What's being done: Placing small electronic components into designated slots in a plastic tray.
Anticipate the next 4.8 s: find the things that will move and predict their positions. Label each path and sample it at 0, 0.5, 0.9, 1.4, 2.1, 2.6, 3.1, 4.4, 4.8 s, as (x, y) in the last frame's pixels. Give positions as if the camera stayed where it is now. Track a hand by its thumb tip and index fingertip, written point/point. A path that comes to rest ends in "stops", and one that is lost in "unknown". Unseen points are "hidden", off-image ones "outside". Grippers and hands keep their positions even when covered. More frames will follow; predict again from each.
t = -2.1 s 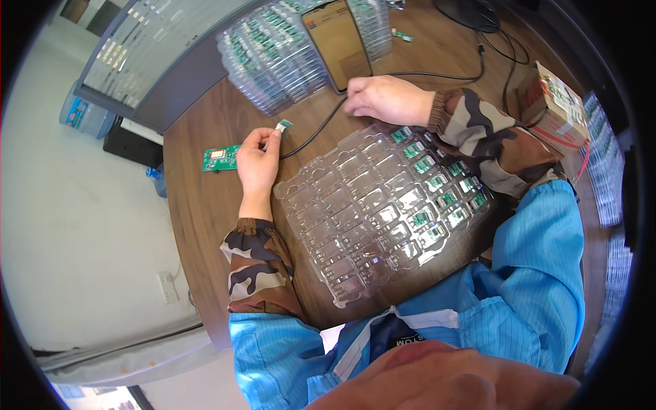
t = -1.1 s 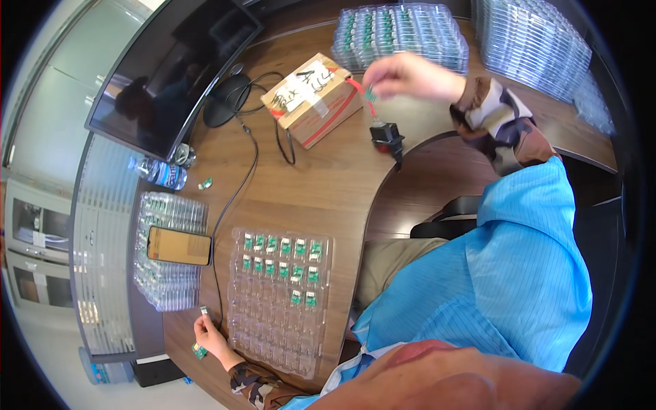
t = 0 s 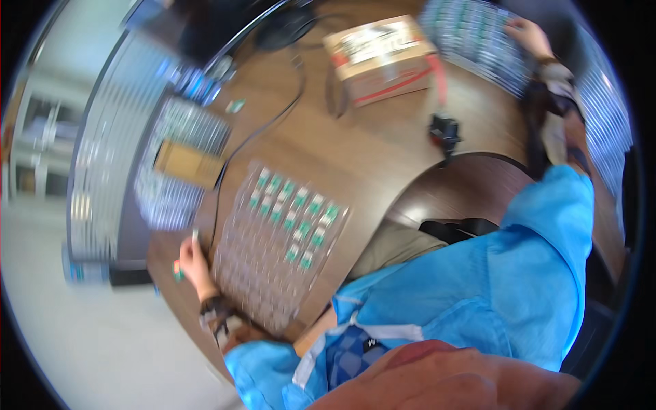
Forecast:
right hand: (503, 28)/(506, 25) (411, 18)/(394, 2) (246, 187)/(240, 182) (251, 176)/(251, 172) (252, 176)/(253, 171) (252, 156)/(251, 158) (251, 159)/(252, 160) stops

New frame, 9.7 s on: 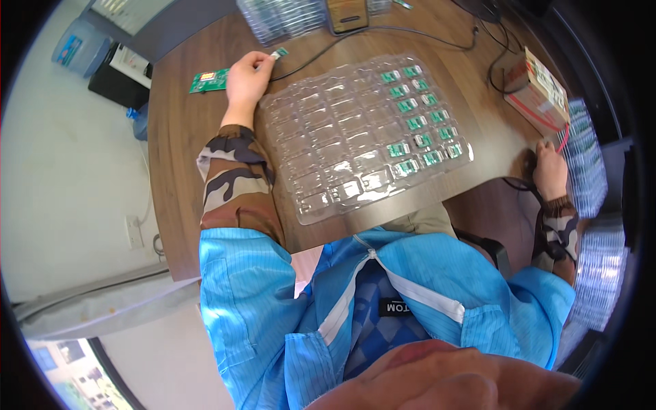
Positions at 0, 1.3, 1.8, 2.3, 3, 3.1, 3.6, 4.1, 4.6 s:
small green circuit module: (280, 53) hidden hidden hidden hidden hidden hidden hidden (349, 57)
small green circuit module: (398, 150) (398, 150) (398, 150) (400, 151) (323, 80) (298, 67) (285, 36) (280, 45) (275, 49)
left hand: (274, 58)/(268, 61) (274, 43)/(267, 49) (272, 49)/(264, 55) (271, 50)/(264, 55) (273, 50)/(268, 56) (273, 57)/(267, 59) (276, 47)/(270, 50) (274, 50)/(268, 52) (267, 56)/(264, 58)
right hand: (543, 162)/(541, 151) (296, 23)/(301, 20) (377, 61)/(375, 56) (415, 156)/(405, 141) (333, 74)/(333, 77) (297, 58)/(298, 65) (286, 38)/(281, 35) (281, 44)/(279, 41) (350, 79)/(342, 66)

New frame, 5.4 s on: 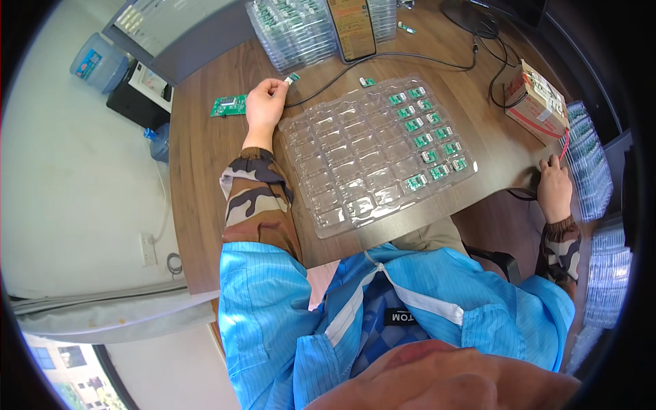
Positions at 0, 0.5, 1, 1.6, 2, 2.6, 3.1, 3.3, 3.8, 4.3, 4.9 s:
small green circuit module: (367, 82) (367, 82) (367, 82) (367, 82) (367, 82) (367, 82) (367, 82) (367, 82) (371, 76) (375, 69) (597, 157)
small green circuit module: (293, 78) (291, 82) (292, 84) (290, 85) (289, 88) (283, 94) (288, 95) (285, 90) (289, 91) (278, 90) (263, 93)
left hand: (286, 84)/(282, 86) (284, 87)/(280, 89) (285, 88)/(280, 90) (283, 90)/(279, 92) (282, 93)/(278, 95) (277, 96)/(273, 100) (280, 98)/(276, 100) (277, 93)/(274, 96) (280, 95)/(277, 97) (274, 91)/(271, 95) (261, 95)/(258, 98)
right hand: (549, 177)/(547, 168) (543, 172)/(541, 167) (542, 173)/(541, 164) (543, 174)/(540, 163) (544, 168)/(543, 150) (369, 42)/(372, 21) (375, 38)/(373, 28) (372, 61)/(372, 57) (360, 93)/(369, 85) (381, 75)/(376, 68) (601, 167)/(602, 165)

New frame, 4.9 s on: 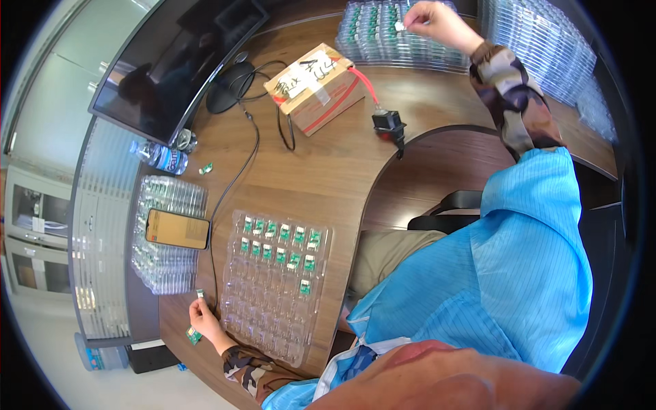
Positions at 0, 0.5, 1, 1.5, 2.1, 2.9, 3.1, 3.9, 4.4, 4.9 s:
small green circuit module: (401, 26) (414, 19) hidden hidden hidden hidden hidden hidden hidden hidden
right hand: (412, 28)/(410, 25) (421, 17)/(420, 15) (418, 18)/(419, 17) (353, 10)/(352, 7) (252, 188)/(249, 184) (262, 182)/(261, 180) (261, 184)/(260, 182) (262, 188)/(261, 185) stops

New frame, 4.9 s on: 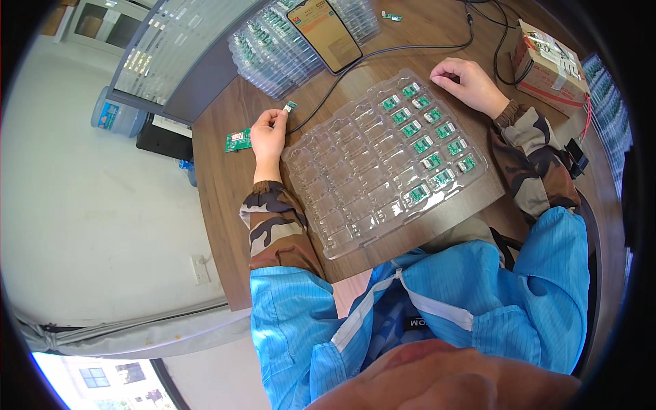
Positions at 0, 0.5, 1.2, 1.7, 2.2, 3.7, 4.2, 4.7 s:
right hand: (438, 80)/(436, 77) (437, 80)/(437, 77) (447, 79)/(445, 75) (565, 153)/(567, 133) (572, 152)/(569, 135) (572, 144)/(570, 137) stops

